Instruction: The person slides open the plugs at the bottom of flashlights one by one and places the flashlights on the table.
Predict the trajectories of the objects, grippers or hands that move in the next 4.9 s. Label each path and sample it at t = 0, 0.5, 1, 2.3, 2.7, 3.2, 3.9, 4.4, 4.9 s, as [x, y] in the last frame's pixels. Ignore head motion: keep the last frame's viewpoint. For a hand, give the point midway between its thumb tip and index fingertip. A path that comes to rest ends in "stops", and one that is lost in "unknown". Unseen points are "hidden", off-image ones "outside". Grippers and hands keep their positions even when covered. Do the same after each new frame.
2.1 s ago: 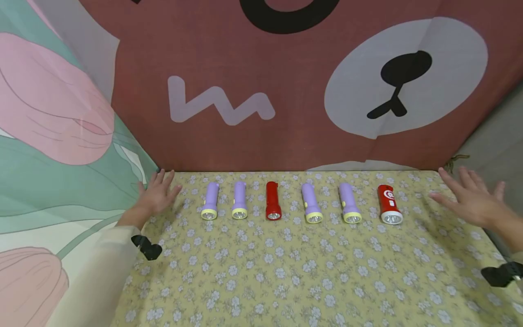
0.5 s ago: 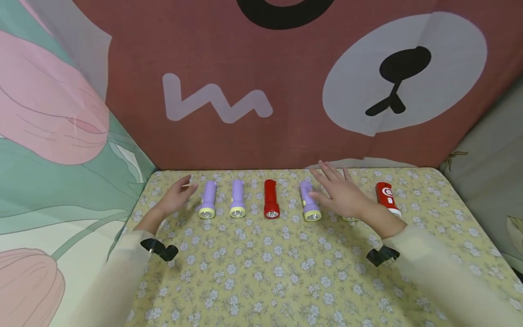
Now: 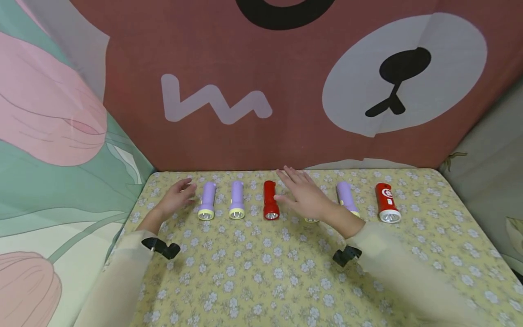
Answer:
left hand: [195, 182] [197, 181] [203, 185] [208, 191] [208, 191] [208, 192] [207, 194] [203, 194] [210, 191]
right hand: [279, 185] [251, 186] [224, 192] [207, 207] [209, 205] [209, 205] [207, 207] [205, 209] [212, 208]

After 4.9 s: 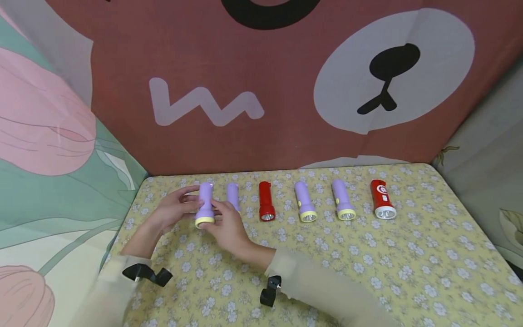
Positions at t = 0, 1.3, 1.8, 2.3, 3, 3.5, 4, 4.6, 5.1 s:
purple flashlight with yellow rim: [205, 203] [267, 196] [268, 199] [268, 197] [270, 198] [272, 198] [274, 199] stops
left hand: [204, 195] [263, 186] [266, 184] [266, 183] [268, 183] [272, 185] stops
right hand: [206, 212] [270, 206] [272, 209] [274, 205] [274, 202] [274, 201] [276, 202] [277, 205] [275, 208]

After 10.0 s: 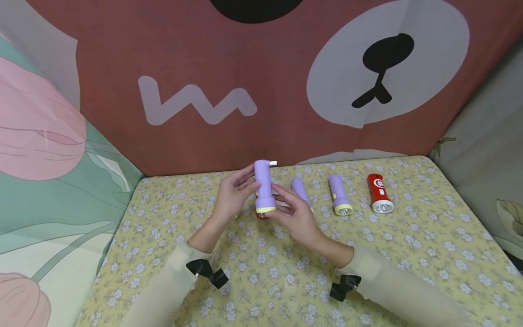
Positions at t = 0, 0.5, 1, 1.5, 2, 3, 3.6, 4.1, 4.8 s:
purple flashlight with yellow rim: [264, 187] [260, 186] [253, 186] [233, 190] [213, 192] [192, 197] [191, 201] stops
left hand: [260, 174] [256, 174] [249, 173] [231, 176] [210, 178] [188, 186] [188, 190] stops
right hand: [271, 199] [265, 197] [258, 196] [238, 199] [217, 201] [192, 205] [192, 209] stops

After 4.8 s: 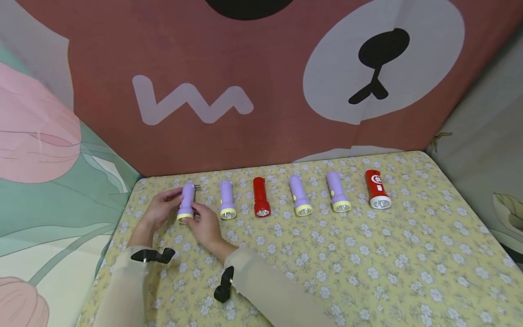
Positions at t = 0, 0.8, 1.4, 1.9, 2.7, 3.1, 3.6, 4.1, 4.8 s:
left hand: [185, 191] [183, 192] [182, 191] [176, 189] [190, 186] [206, 185] [219, 186] [224, 187] [224, 189]
right hand: [188, 211] [188, 211] [187, 213] [185, 215] [199, 215] [217, 210] [227, 205] stops

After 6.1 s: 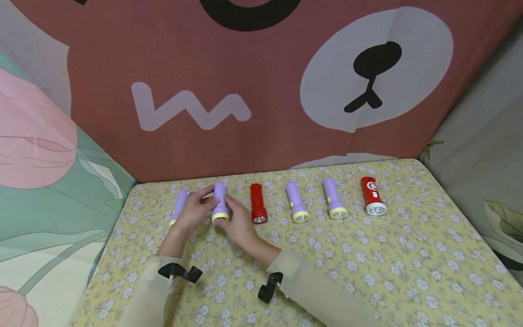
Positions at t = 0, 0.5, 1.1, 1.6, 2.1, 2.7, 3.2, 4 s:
purple flashlight with yellow rim: [220, 203] [223, 200] [233, 198] [240, 198] [250, 204] [258, 203] [265, 203] [271, 203]
left hand: [218, 192] [220, 190] [228, 187] [233, 185] [244, 189] [254, 188] [261, 189] [268, 194]
right hand: [220, 206] [223, 206] [233, 203] [242, 206] [252, 214] [262, 214] [271, 206] [274, 206]

